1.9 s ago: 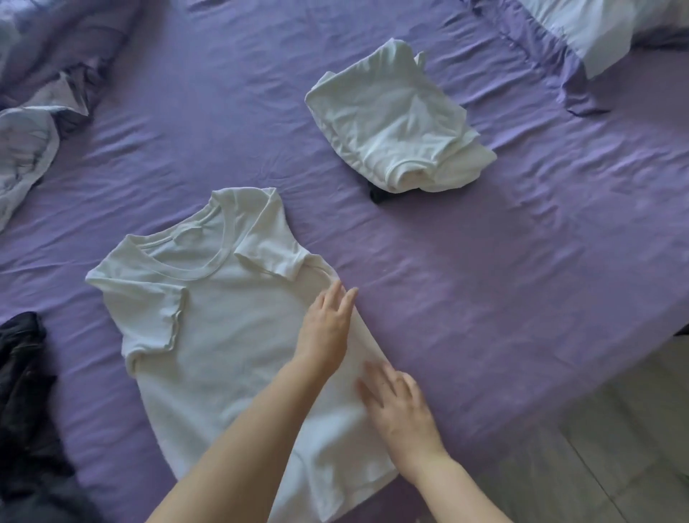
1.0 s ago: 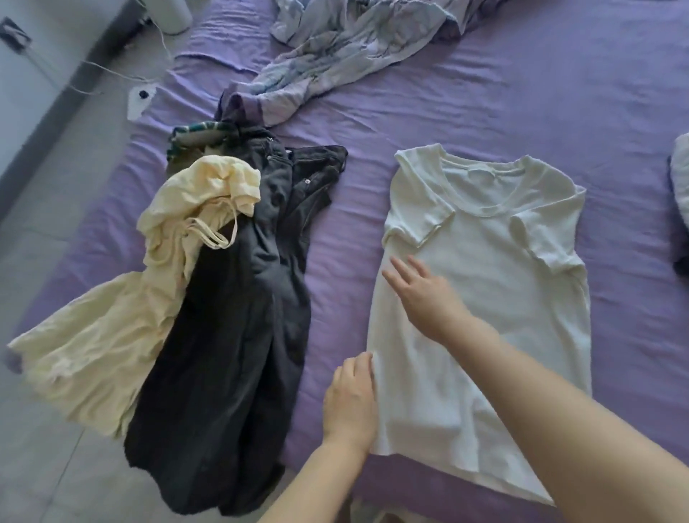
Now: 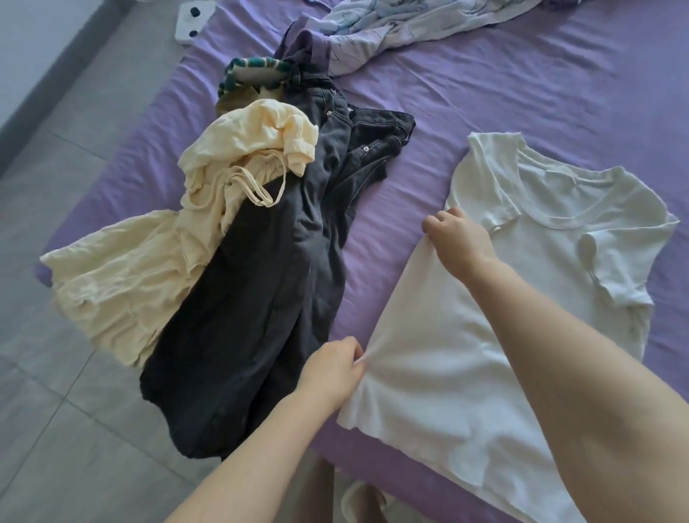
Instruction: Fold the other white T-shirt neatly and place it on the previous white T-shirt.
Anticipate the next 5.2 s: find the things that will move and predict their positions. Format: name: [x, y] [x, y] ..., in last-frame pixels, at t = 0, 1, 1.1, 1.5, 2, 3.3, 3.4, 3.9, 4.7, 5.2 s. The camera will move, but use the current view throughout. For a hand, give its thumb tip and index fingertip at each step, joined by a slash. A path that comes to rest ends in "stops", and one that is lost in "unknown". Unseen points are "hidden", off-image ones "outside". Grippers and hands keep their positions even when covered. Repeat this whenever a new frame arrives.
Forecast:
white short-sleeved T-shirt: [501, 334] [508, 328] [508, 328] [508, 328] [532, 311] [579, 218] [564, 221] [564, 221] [564, 221] [553, 217]
left hand: [363, 355]/[359, 352] [406, 421]/[429, 391] [410, 433]/[431, 394] [381, 454]/[405, 430] [410, 354]/[417, 353] [525, 158]/[542, 145] [549, 193]/[552, 182] [554, 207]/[552, 182] [615, 319]/[650, 309] [626, 299]/[612, 275]
right hand: [446, 233]/[434, 228] [418, 437]/[431, 400] [429, 471]/[444, 421] [494, 490]/[476, 458] [581, 474]/[567, 445] [617, 208]/[624, 182] [586, 201]/[586, 188] [580, 203]/[591, 174] [649, 231]/[656, 189] [651, 210]/[668, 168]

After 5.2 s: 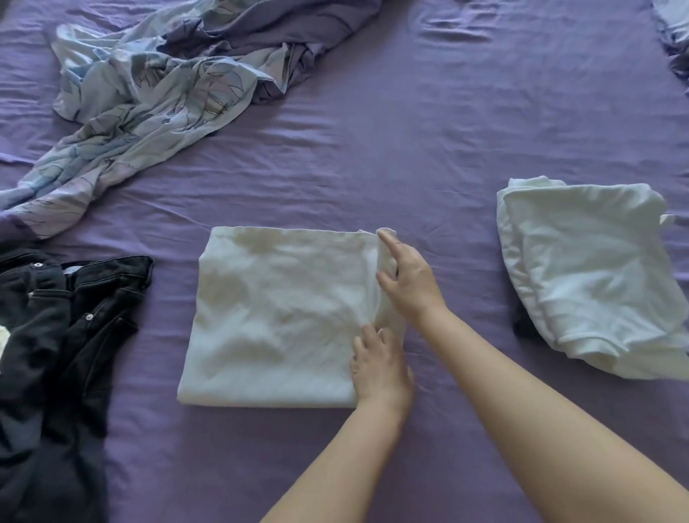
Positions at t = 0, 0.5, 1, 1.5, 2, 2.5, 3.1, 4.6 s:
white short-sleeved T-shirt: [296, 318] [264, 316] [251, 322] [235, 329] [227, 321] [219, 294] [496, 293] [683, 247]
left hand: [404, 358]/[387, 337] [292, 342]/[260, 321] [236, 345]/[238, 335] [185, 357]/[180, 350] [211, 358]/[202, 372] [160, 292]/[149, 289] [375, 224]/[363, 216] [578, 349]/[612, 313]
right hand: [383, 271]/[379, 229] [322, 279]/[284, 268] [282, 236]/[269, 234] [215, 256]/[174, 247] [229, 246]/[249, 226] [299, 224]/[319, 236] [584, 254]/[619, 245] [621, 279]/[620, 241]

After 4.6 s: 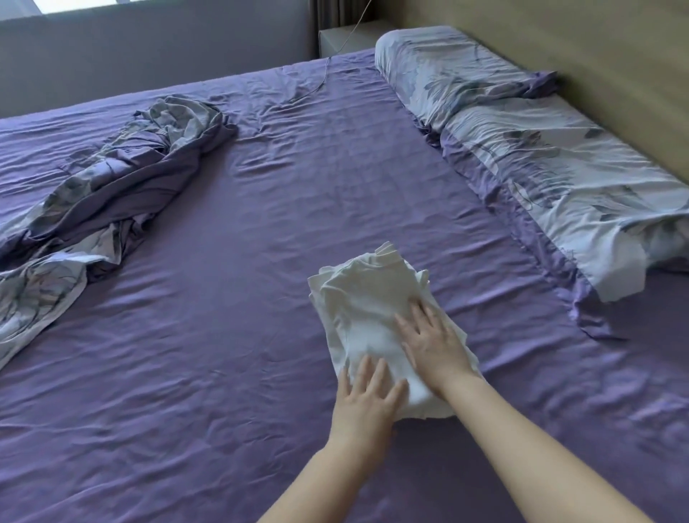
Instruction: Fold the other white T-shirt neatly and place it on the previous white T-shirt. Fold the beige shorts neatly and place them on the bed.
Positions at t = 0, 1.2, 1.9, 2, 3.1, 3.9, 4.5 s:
white short-sleeved T-shirt: [382, 324] [359, 352] stops
left hand: [386, 415]/[402, 371] [383, 407]/[375, 370] outside outside outside unknown
right hand: [405, 336]/[395, 304] [391, 363]/[394, 328] outside outside outside unknown

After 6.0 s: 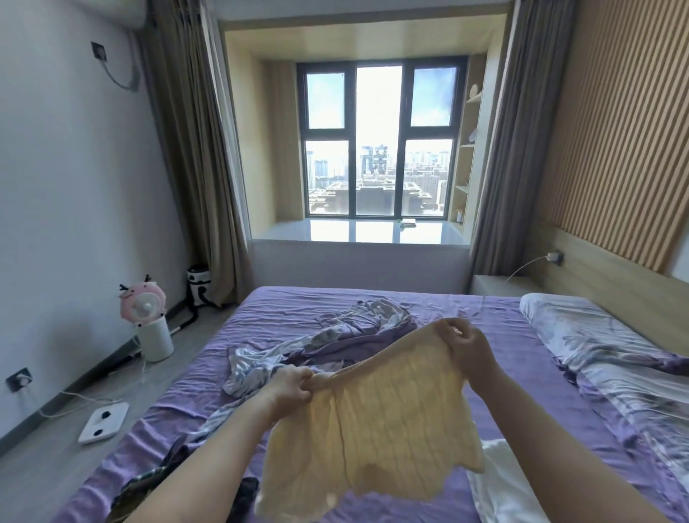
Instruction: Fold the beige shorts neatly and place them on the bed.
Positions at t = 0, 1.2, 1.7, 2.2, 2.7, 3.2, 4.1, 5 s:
beige shorts: [371, 421] [355, 454] [367, 466] [357, 470] [347, 454] [381, 458] [361, 432] [367, 434]
left hand: [306, 390]/[312, 384] [354, 331]/[360, 353] [313, 376]/[310, 380] [360, 389]/[355, 402] [301, 377]/[307, 381] [367, 416]/[368, 409] [326, 371]/[323, 386] [339, 353]/[343, 359]
right hand: [438, 320]/[434, 326] [371, 424]/[364, 405] [374, 407]/[364, 403] [386, 416]/[375, 406] [400, 394]/[383, 388] [369, 371]/[361, 377] [379, 380]/[377, 382] [430, 379]/[426, 378]

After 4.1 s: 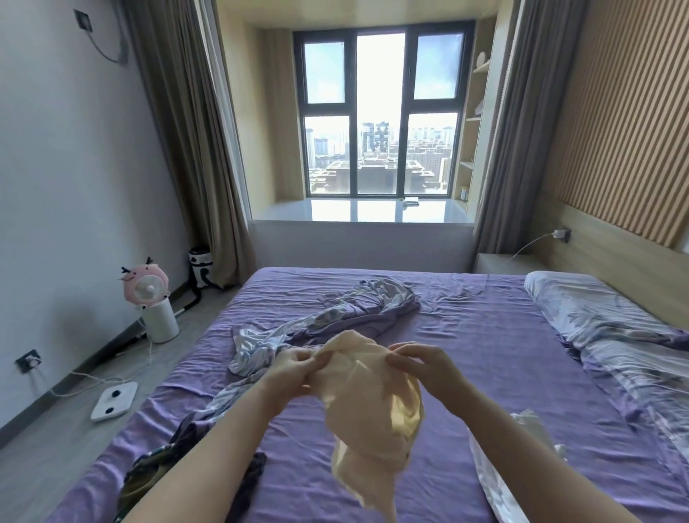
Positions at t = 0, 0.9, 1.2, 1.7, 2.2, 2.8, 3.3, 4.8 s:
beige shorts: [368, 412] [374, 413] [350, 419] [344, 427] [364, 417] [381, 424] [388, 415] [354, 435]
left hand: [331, 351]/[329, 366] [345, 333]/[349, 339] [362, 322]/[366, 329] [343, 375]/[336, 380] [355, 322]/[351, 341] [387, 382]/[369, 373] [352, 361]/[346, 364] [354, 344]/[344, 346]
right hand: [387, 359]/[384, 362] [438, 358]/[434, 357] [378, 358]/[376, 357] [403, 321]/[398, 325] [371, 370]/[378, 369] [398, 354]/[390, 358] [438, 358]/[429, 361] [391, 362]/[394, 366]

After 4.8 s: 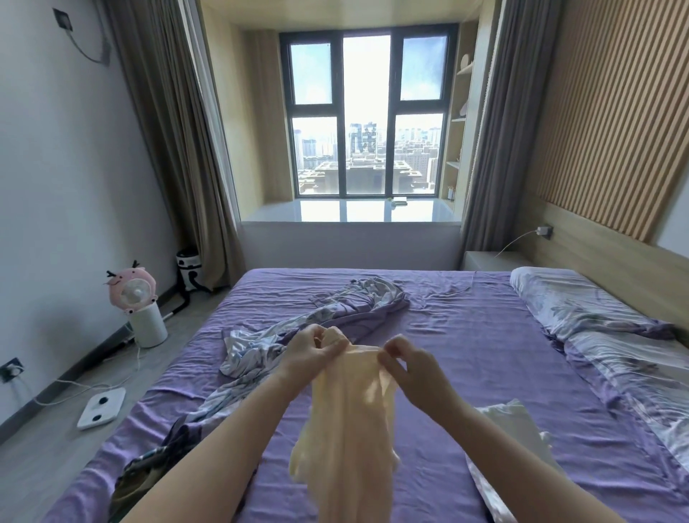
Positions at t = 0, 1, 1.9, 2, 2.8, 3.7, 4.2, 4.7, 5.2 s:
beige shorts: [347, 426] [362, 404] [389, 426] [382, 440] [387, 407] [359, 411] [347, 407] [337, 408] [334, 410]
left hand: [345, 338]/[335, 341] [331, 334]/[321, 328] [392, 346]/[382, 330] [392, 346]/[380, 323] [302, 400]/[290, 423] [270, 339]/[272, 346] [271, 349]/[283, 336] [263, 334]/[252, 333] [271, 345]/[270, 341]
right hand: [381, 355]/[384, 358] [398, 351]/[406, 345] [396, 351]/[392, 336] [390, 357]/[385, 344] [453, 329]/[444, 335] [456, 341]/[450, 336] [430, 338]/[429, 330] [410, 350]/[415, 347] [414, 331]/[405, 330]

